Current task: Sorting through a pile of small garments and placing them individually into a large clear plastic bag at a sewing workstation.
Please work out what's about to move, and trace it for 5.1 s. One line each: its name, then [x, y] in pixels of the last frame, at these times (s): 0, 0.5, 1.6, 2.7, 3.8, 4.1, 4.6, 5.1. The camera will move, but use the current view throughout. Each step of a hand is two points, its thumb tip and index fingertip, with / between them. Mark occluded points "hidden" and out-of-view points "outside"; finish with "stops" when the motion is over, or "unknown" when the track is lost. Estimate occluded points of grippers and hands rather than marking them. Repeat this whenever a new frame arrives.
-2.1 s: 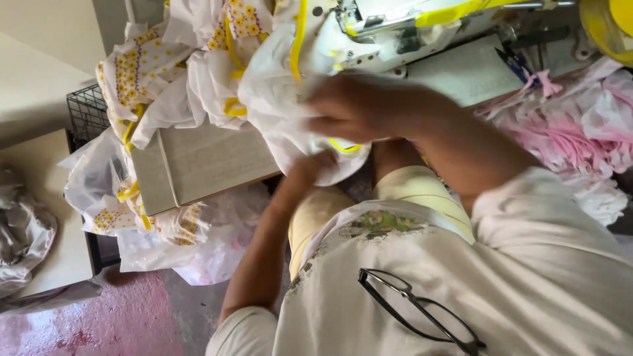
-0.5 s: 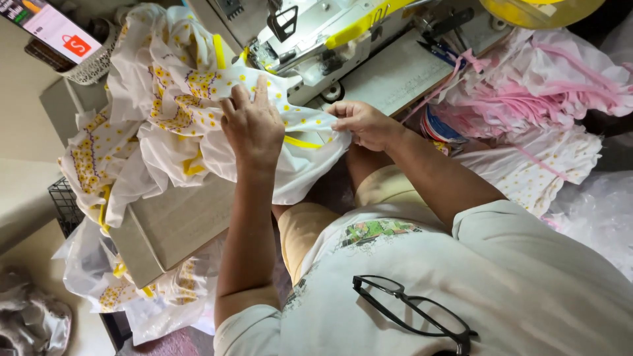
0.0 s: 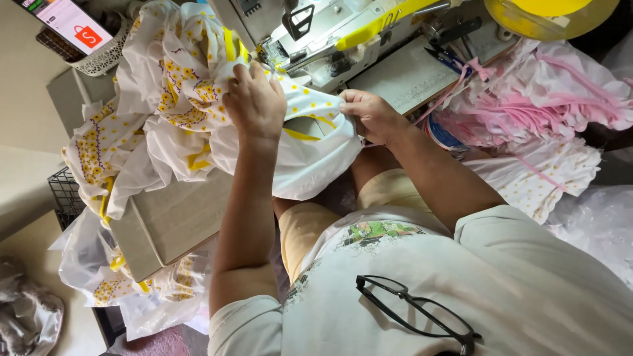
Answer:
white floral garment with yellow trim: [295, 127] [286, 121] [281, 127] [243, 105] [285, 101] [290, 97] [295, 91] [285, 63]
white floral garment with yellow trim: [104, 153] [104, 153] [104, 153] [104, 153] [57, 225] [42, 249] [75, 239] [90, 234]
left hand: [274, 83]/[257, 68] [301, 144]/[294, 109] [299, 174]/[300, 162] [220, 99]/[223, 93] unknown
right hand: [339, 107]/[338, 108] [349, 134]/[345, 136] [319, 143]/[308, 111] [291, 99]/[284, 88] [300, 142]/[297, 140] [300, 142]/[299, 143] [305, 138]/[303, 136] [303, 129]/[302, 124]

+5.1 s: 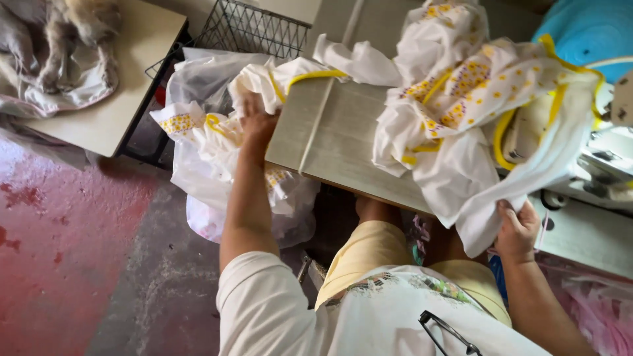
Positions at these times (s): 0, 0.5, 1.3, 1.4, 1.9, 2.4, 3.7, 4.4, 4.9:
white floral garment with yellow trim: [539, 138] [546, 144] [528, 160] [514, 156] [479, 134] stops
white floral garment with yellow trim: [272, 87] [227, 106] [328, 54] [273, 59] [269, 193] stops
white floral garment with yellow trim: [435, 104] [435, 104] [407, 102] [386, 101] [354, 130] stops
large clear plastic bag: [223, 158] [223, 158] [223, 158] [223, 158] [223, 158] [233, 179] [229, 181] [226, 180] [244, 177]
left hand: [282, 110]/[272, 107] [208, 117]/[197, 117] [292, 54]/[291, 42] [235, 61]/[229, 49] [200, 176]/[181, 175] [222, 242]/[197, 228] [160, 192]/[146, 193] [129, 246]/[136, 240] [173, 177]/[142, 169]
right hand: [504, 200]/[504, 194] [509, 198]/[511, 194] [501, 203]/[498, 207] [481, 187]/[483, 193] [388, 200]/[385, 200] [328, 214]/[317, 199] [310, 194]/[320, 201] [329, 214]/[330, 221] [323, 216]/[323, 218]

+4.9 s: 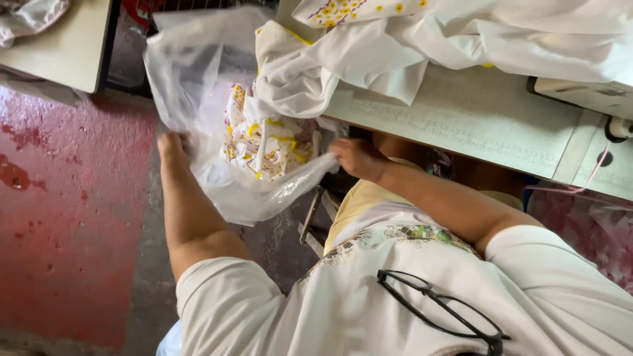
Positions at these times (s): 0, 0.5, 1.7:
large clear plastic bag: [237, 119] [205, 124] [231, 72]
left hand: [160, 122]/[123, 117] [140, 163]/[143, 164] [245, 14]/outside
right hand: [331, 158]/[331, 160] [347, 141]/[347, 145] [381, 150]/[371, 143]

